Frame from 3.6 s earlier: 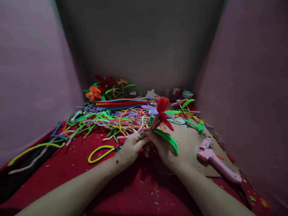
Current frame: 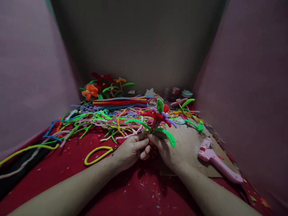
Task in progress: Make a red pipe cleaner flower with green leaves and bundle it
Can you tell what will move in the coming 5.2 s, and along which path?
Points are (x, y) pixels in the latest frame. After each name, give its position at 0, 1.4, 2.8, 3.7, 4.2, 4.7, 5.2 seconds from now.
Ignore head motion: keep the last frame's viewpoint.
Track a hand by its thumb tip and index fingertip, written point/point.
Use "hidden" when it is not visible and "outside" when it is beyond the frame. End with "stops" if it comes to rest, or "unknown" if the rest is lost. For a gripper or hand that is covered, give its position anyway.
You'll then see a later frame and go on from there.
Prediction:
left hand: (151, 140)/(151, 143) (149, 140)/(151, 146) (151, 144)/(151, 144) (152, 140)/(152, 147) (152, 139)/(153, 148) (150, 141)/(153, 146) (149, 140)/(153, 149)
right hand: (149, 135)/(144, 139) (153, 135)/(157, 143) (148, 137)/(146, 139) (150, 135)/(152, 147) (147, 136)/(146, 143) (149, 134)/(140, 138) (150, 136)/(141, 132)

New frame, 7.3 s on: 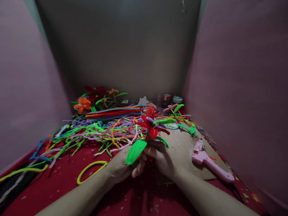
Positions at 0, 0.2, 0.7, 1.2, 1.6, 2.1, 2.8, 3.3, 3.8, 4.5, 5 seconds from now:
red and purple pipe cleaner bouquet with green leaves: (150, 129) (150, 129) (151, 128) (151, 132) (152, 132) (156, 128) (161, 130) (155, 127) (157, 124) (146, 123) (150, 126)
left hand: (143, 151)/(146, 160) (142, 150)/(145, 159) (147, 151)/(148, 157) (146, 153)/(148, 158) (146, 153)/(148, 160) (148, 155)/(149, 156) (140, 151)/(145, 152) (147, 147)/(147, 157) (148, 147)/(147, 157) (144, 144)/(143, 154) (145, 145)/(146, 155)
right hand: (146, 147)/(146, 158) (145, 147)/(146, 158) (145, 147)/(146, 160) (142, 147)/(141, 161) (143, 148)/(141, 156) (145, 148)/(142, 148) (148, 143)/(144, 146) (147, 143)/(143, 147) (147, 142)/(146, 149) (140, 144)/(140, 150) (145, 141)/(140, 148)

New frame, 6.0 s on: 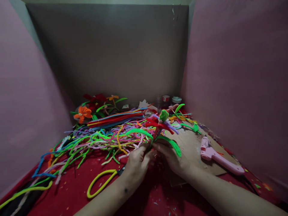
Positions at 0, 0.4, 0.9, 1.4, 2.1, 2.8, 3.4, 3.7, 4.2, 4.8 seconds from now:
left hand: (154, 150)/(155, 152) (154, 149)/(154, 157) (153, 151)/(155, 158) (155, 149)/(158, 158) (154, 151)/(155, 151) (153, 147)/(154, 154) (154, 146)/(154, 156) (154, 149)/(156, 156) (153, 148)/(158, 156) (154, 151)/(156, 151)
right hand: (155, 143)/(155, 153) (153, 144)/(147, 149) (150, 145)/(152, 157) (152, 144)/(155, 154) (154, 141)/(151, 149) (154, 145)/(151, 148) (151, 145)/(151, 156) (152, 144)/(162, 151) (157, 144)/(158, 153) (158, 141)/(162, 154)

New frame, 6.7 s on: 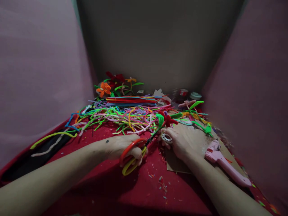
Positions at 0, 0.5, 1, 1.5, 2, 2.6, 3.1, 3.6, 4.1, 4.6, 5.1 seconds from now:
red and purple pipe cleaner bouquet with green leaves: (164, 120) (164, 120) (165, 120) (160, 124) (160, 125) (162, 125) (161, 124) (162, 125) (159, 126) (170, 114) (166, 106)
scissors with yellow and red handles: (138, 152) (141, 149) (141, 148) (126, 155) (104, 141) (107, 143) stops
small tape roll with white core: (166, 138) (166, 138) (167, 138) (168, 139) (169, 143) (171, 144) (171, 144) (177, 149) (177, 153) (178, 157) (179, 161)
left hand: (141, 158)/(143, 166) (145, 154)/(143, 157) (144, 153)/(141, 154) (126, 154)/(126, 161) (135, 141)/(140, 141) (163, 144)/(165, 141) (162, 139)/(162, 142) (164, 145)/(163, 146) (160, 143)/(152, 145) (166, 138)/(165, 143) (156, 123)/(153, 122)
right hand: (164, 131)/(164, 138) (164, 132)/(163, 140) (165, 136)/(163, 138) (164, 135)/(159, 138) (166, 138)/(160, 142) (168, 137)/(166, 144) (165, 136)/(163, 139) (172, 143)/(167, 142) (170, 157)/(169, 154) (165, 129)/(159, 127) (162, 120)/(161, 130)

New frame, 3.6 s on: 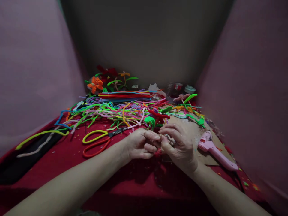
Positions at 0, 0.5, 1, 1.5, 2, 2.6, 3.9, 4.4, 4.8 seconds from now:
red and purple pipe cleaner bouquet with green leaves: (156, 119) (154, 120) (163, 107) (159, 99) (152, 105) (146, 110) (155, 108) (149, 106) (151, 107)
small tape roll with white core: (170, 141) (170, 144) (171, 148) (172, 152) hidden hidden hidden hidden hidden
left hand: (158, 138)/(157, 139) (154, 137)/(147, 139) (160, 130)/(159, 136) (149, 117)/(147, 116) (148, 110)/(149, 114) (153, 114)/(148, 116) (150, 116)/(150, 116) (149, 113)/(147, 109) (149, 112)/(146, 109)
right hand: (165, 136)/(161, 135) (164, 149)/(164, 147) (159, 122)/(153, 121) (155, 113)/(155, 123) (153, 121)/(153, 126) (149, 125)/(151, 129) (158, 127)/(155, 128) (152, 127)/(152, 135) (155, 124)/(153, 129)

